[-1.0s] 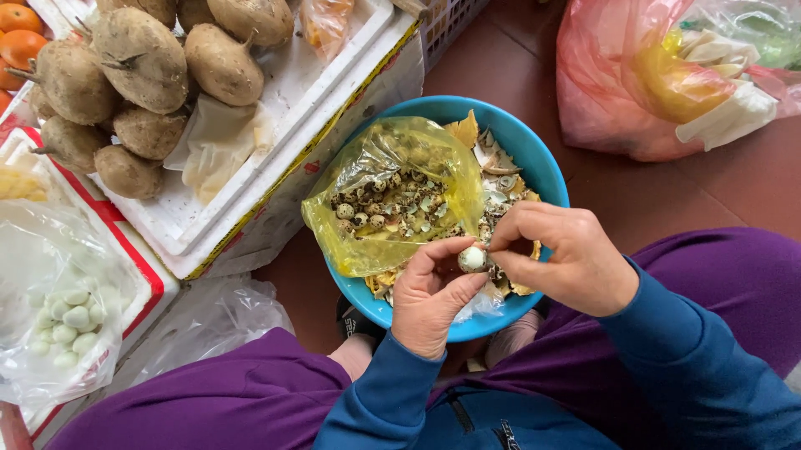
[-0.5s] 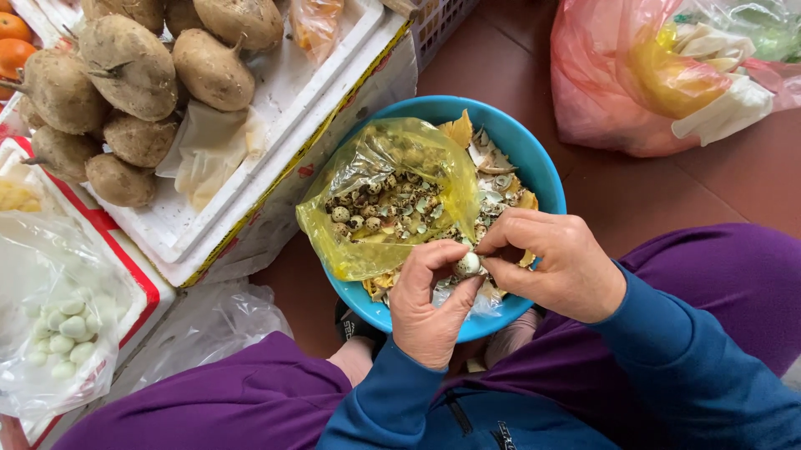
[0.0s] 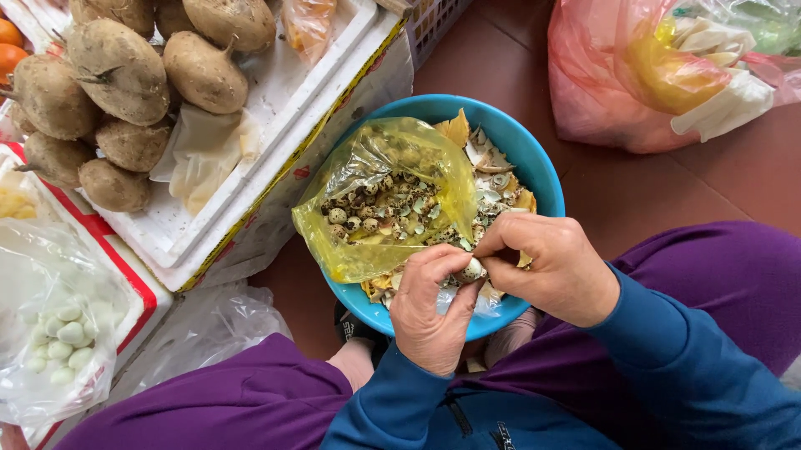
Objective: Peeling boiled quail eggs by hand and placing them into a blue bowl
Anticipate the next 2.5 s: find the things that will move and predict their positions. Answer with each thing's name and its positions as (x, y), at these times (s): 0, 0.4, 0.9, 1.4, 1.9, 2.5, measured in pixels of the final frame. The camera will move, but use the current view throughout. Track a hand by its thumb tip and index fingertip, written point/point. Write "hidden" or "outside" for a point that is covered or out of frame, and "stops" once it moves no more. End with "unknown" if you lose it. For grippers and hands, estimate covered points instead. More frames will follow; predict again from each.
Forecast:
left hand: (480, 287)/(467, 259) (476, 279)/(453, 242) (479, 277)/(454, 245) (480, 285)/(458, 256) (486, 279)/(459, 240) (484, 279)/(459, 247)
right hand: (490, 265)/(483, 256) (502, 242)/(495, 243) (485, 250)/(485, 254) (490, 260)/(487, 251) (494, 251)/(492, 255) (488, 256)/(483, 249)

